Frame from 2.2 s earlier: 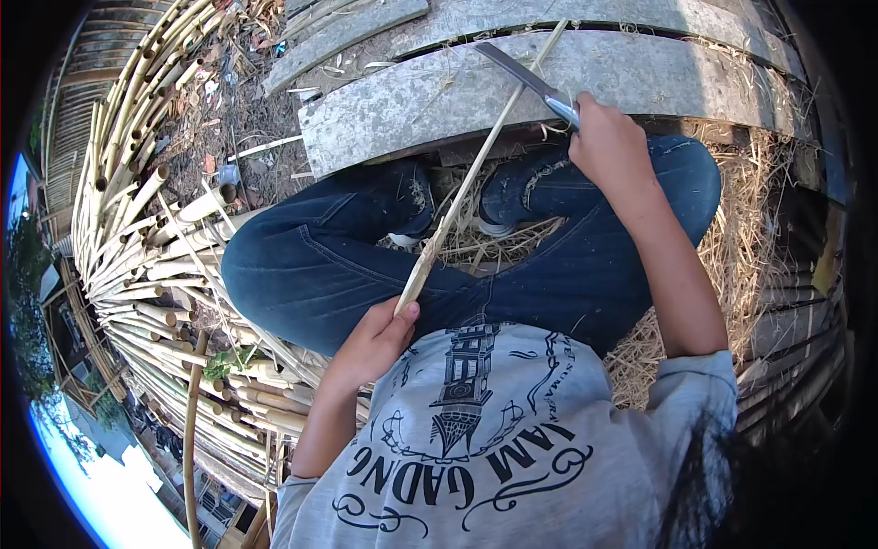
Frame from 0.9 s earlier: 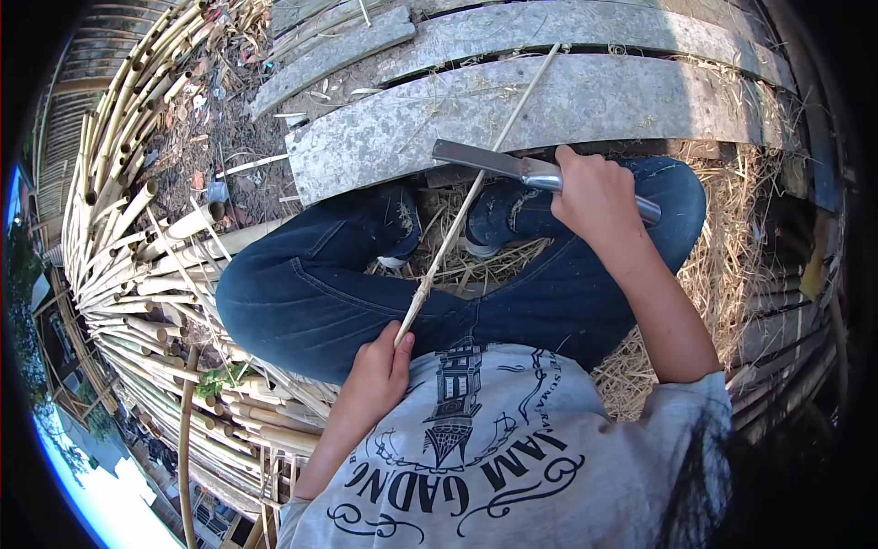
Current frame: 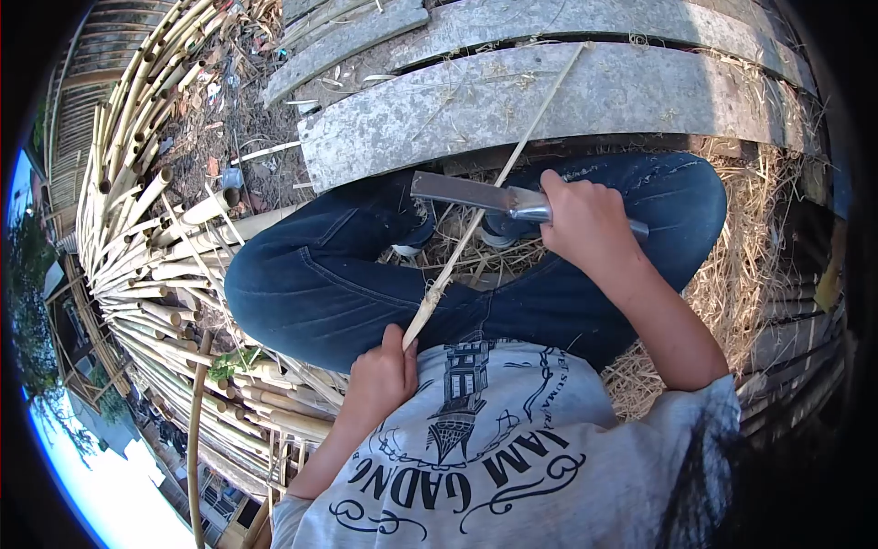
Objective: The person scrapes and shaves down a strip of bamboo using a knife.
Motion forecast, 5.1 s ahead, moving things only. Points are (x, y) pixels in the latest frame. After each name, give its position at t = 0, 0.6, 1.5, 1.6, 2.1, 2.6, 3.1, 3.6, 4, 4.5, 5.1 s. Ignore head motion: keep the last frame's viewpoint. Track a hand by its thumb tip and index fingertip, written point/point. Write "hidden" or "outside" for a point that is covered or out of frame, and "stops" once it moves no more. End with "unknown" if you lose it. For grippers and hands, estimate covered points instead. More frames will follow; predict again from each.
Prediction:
long thin bamboo strip: (490, 196) (495, 193) (494, 193) (490, 194) (485, 193) (481, 199) (484, 201) (489, 196) (488, 197) (489, 193) (456, 211)
broad knife with metal handle: (524, 205) (601, 102) (563, 150) (561, 152) (592, 121) (595, 111) (616, 98) (632, 97) (634, 98) (684, 115) (605, 153)
left hand: (409, 342)/(397, 345) (400, 352)/(383, 353) (398, 341)/(388, 346) (398, 340)/(388, 347) (394, 338)/(387, 352) (390, 337)/(387, 349) (393, 336)/(389, 348) (396, 337)/(387, 351) (394, 336)/(390, 344) (395, 336)/(389, 349) (352, 359)/(348, 384)
right hand: (554, 213)/(562, 192) (591, 121)/(603, 125) (573, 181)/(576, 142) (580, 181)/(575, 138) (617, 146)/(601, 117) (617, 135)/(603, 111) (631, 130)/(619, 103) (647, 120)/(640, 100) (666, 112)/(660, 94) (693, 135)/(697, 114) (618, 178)/(627, 145)

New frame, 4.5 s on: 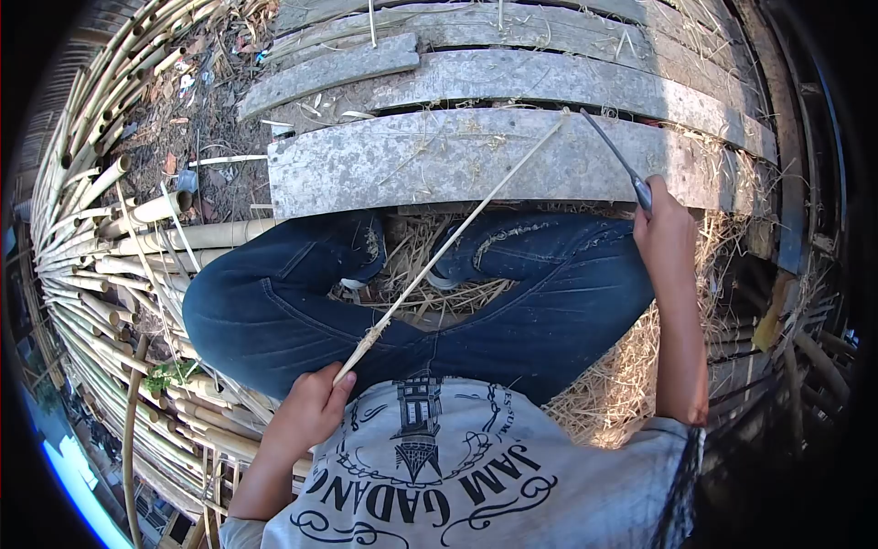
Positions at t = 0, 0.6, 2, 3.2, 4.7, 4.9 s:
long thin bamboo strip: (447, 246) (415, 260) (508, 329) (634, 88) (606, 277) (600, 281)
broad knife with metal handle: (639, 189) (561, 222) (790, 236) (783, 138) (670, 333) (713, 329)
left hand: (350, 374)/(342, 385) (308, 393)/(302, 415) (257, 426)/(258, 431) (350, 239)/(319, 243) (423, 319)/(404, 294) (430, 320)/(408, 295)
right hand: (644, 207)/(652, 189) (569, 245)/(582, 216) (771, 211)/(758, 213) (768, 152)/(754, 154) (673, 335)/(661, 331) (709, 324)/(695, 322)

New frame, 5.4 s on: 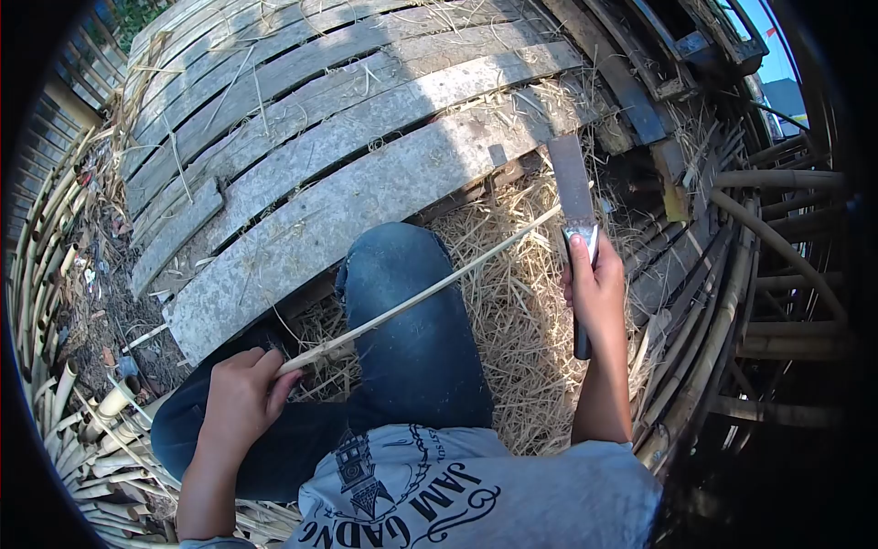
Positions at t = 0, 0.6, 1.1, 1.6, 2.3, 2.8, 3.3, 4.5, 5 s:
long thin bamboo strip: (428, 291) (420, 297) (427, 292) (425, 291) (419, 293) (424, 294) (408, 299) (416, 294) (408, 298)
broad knife with metal handle: (580, 237) (567, 257) (563, 268) (552, 253) (553, 264) (562, 254) (544, 262) (516, 281) (523, 276)
right hand: (572, 236)/(567, 246) (557, 251)/(550, 262) (559, 260)/(550, 277) (548, 255)/(541, 268) (544, 263)/(538, 271) (548, 256)/(542, 272) (532, 260)/(529, 266) (507, 286)/(504, 282) (509, 278)/(504, 281)

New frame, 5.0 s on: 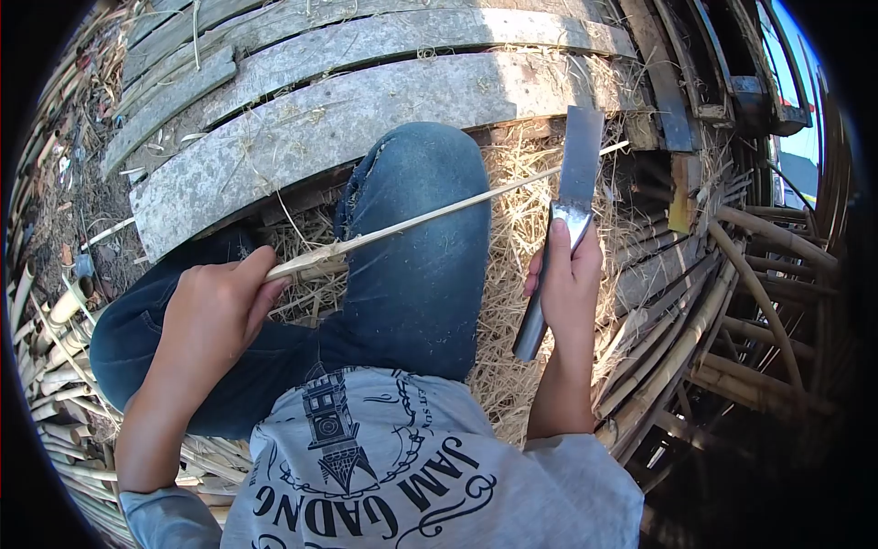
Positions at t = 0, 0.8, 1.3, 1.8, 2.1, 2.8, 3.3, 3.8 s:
long thin bamboo strip: (447, 210) (450, 209) (444, 207) (445, 208) (439, 208) (431, 209) (421, 213) (418, 209)
broad knife with metal handle: (569, 221) (573, 220) (552, 219) (566, 225) (537, 233) (506, 242) (524, 241) (493, 247)
left hand: (277, 283)/(261, 274) (286, 281)/(264, 277) (288, 281)/(268, 278) (288, 281)/(266, 279) (286, 280)/(266, 279) (285, 279)/(263, 280) (284, 284)/(263, 289) (287, 288)/(265, 291)
right hand: (558, 219)/(546, 221) (562, 223)/(548, 224) (556, 217)/(542, 222) (548, 230)/(536, 231) (528, 240)/(518, 238) (494, 251)/(490, 249) (506, 251)/(498, 248) (486, 252)/(479, 253)

